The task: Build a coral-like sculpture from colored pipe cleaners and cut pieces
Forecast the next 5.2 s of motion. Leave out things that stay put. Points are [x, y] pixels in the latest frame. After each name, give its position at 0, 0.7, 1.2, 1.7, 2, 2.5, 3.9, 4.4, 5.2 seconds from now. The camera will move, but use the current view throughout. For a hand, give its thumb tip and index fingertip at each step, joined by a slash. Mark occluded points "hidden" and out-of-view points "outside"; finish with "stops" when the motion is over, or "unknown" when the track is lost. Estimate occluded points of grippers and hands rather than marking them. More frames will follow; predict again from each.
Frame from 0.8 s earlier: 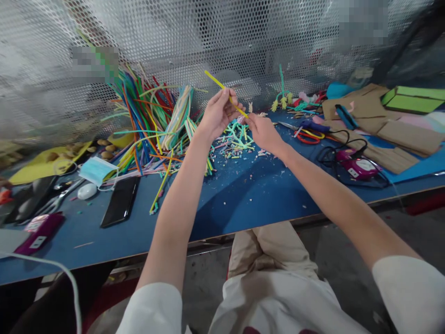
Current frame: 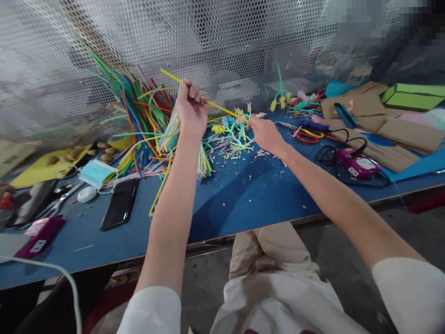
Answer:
long yellow pipe cleaner: [204, 99] [205, 105] [270, 63] [216, 109] [236, 83] [251, 78] [260, 84] [288, 107] [275, 113]
left hand: [178, 71]/[203, 81] [163, 83]/[175, 83] [227, 121]/[222, 120] [229, 170]/[227, 170] [227, 171]/[226, 171] [227, 170]/[225, 170] [228, 168]/[225, 167] [224, 169]/[221, 171] [235, 167]/[236, 166]
right hand: [250, 123]/[245, 129] [252, 127]/[248, 130] [260, 111]/[257, 112] [247, 146]/[249, 149] [249, 144]/[249, 144] stops

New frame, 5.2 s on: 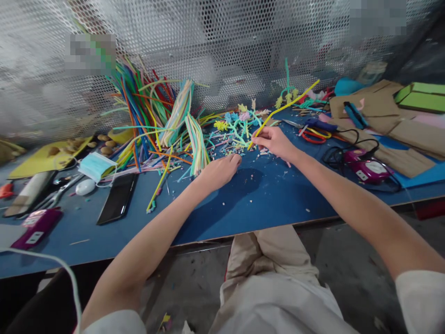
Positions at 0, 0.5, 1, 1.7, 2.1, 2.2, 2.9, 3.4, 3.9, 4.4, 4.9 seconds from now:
long yellow pipe cleaner: [282, 109] [274, 112] [276, 122] [280, 122] [289, 123] [285, 119] [287, 115] [269, 108] [273, 101] [287, 112] [300, 63]
left hand: [237, 166]/[237, 165] [243, 163]/[241, 163] [239, 162]/[240, 162] [241, 162]/[241, 162] [241, 162]/[242, 162] [241, 163]/[242, 162] [243, 166]/[240, 161] [242, 166]/[238, 162] [238, 160]/[236, 157] stops
right hand: [250, 142]/[252, 141] [246, 156]/[245, 156] [244, 158]/[243, 156] [245, 161]/[243, 161] [246, 161]/[245, 164] [246, 162]/[246, 164] [244, 160]/[244, 162] [244, 159]/[243, 159] [250, 149]/[250, 150] [251, 152]/[252, 153] [277, 129]/[276, 134]

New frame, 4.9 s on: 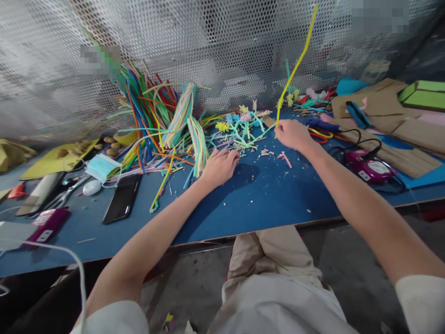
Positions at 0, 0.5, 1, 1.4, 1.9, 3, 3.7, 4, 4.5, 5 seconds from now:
long yellow pipe cleaner: [298, 65] [292, 128] stops
green pipe cleaner branch with peach and yellow tips: [256, 117] [256, 117] [253, 113] [267, 101] [273, 117] [272, 96] [238, 121] [235, 128] [229, 133] [235, 147]
left hand: [237, 160]/[237, 159] [238, 159]/[237, 158] [237, 159]/[238, 155] [234, 155]/[235, 152] [232, 153]/[233, 152] [228, 149]/[235, 140] [232, 147]/[237, 141] [235, 147]/[237, 146] [228, 146]/[229, 147] [227, 149]/[228, 154]
right hand: [277, 130]/[276, 135] [258, 140]/[259, 130] [271, 116]/[267, 123] [276, 113]/[274, 111] [273, 117]/[273, 127] [252, 132]/[253, 130] [236, 162]/[234, 157] [232, 168]/[231, 163] [239, 146]/[237, 144] [249, 134]/[250, 138]

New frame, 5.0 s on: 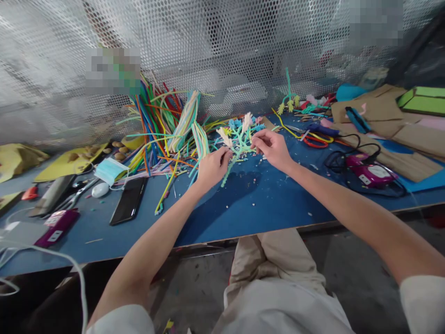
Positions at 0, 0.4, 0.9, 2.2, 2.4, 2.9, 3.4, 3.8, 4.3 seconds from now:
green pipe cleaner branch with peach and yellow tips: [238, 151] [244, 159] stops
left hand: [230, 153]/[231, 158] [229, 155]/[231, 155] [226, 154]/[227, 153] [229, 161]/[239, 158] stops
right hand: [252, 139]/[253, 142] [257, 136]/[257, 139] [264, 143]/[259, 136] [266, 144]/[262, 148] [265, 144]/[262, 146] [265, 146]/[260, 144] [265, 146]/[260, 144] [266, 145]/[260, 145] [265, 146]/[260, 153]

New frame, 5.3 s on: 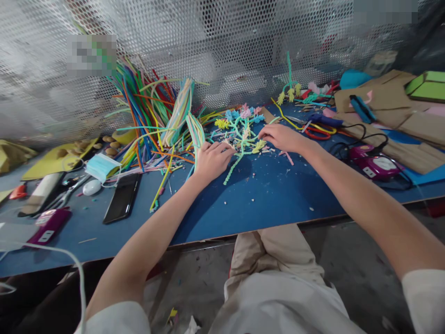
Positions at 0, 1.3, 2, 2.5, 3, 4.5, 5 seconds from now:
green pipe cleaner branch with peach and yellow tips: [242, 152] [239, 153] [237, 100] [242, 129] [244, 123] stops
thin metal wire: hidden hidden hidden hidden hidden [237, 199] [224, 201]
left hand: [231, 154]/[235, 153] [231, 165]/[228, 166] [235, 122]/[230, 121] [233, 137]/[229, 143] [258, 141]/[257, 141] [247, 153]/[246, 159] [247, 157]/[248, 162]
right hand: [264, 139]/[259, 141] [284, 106]/[282, 113] [293, 101]/[290, 110] [288, 106]/[286, 115] [272, 118]/[271, 124] [283, 112]/[285, 115] [316, 123]/[326, 115]

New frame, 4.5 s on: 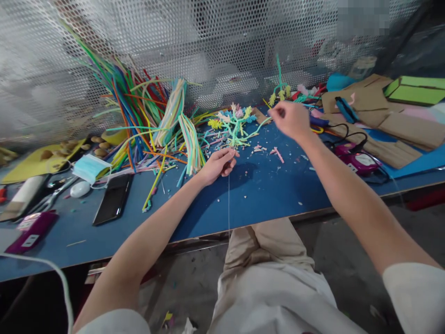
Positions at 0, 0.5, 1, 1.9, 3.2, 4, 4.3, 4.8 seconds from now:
thin metal wire: [229, 197] [216, 199] [217, 198] [215, 193] [217, 193] [227, 190] [227, 188] [230, 186]
blue hot glue gun: [318, 121] [307, 119] [299, 90] [260, 121] [256, 126] [252, 125] stops
left hand: [238, 152]/[237, 158] [237, 156]/[240, 161] [236, 154]/[238, 156] [224, 142]/[227, 145] [226, 142]/[227, 147] [228, 145]/[229, 146] [227, 144]/[229, 146] [226, 146]/[227, 143]
right hand: [272, 112]/[274, 116] [304, 123]/[313, 116] [296, 98]/[296, 97] [269, 109]/[258, 132] [251, 124]/[257, 140] [251, 125]/[256, 143] [249, 127]/[255, 143] [246, 132]/[254, 144]

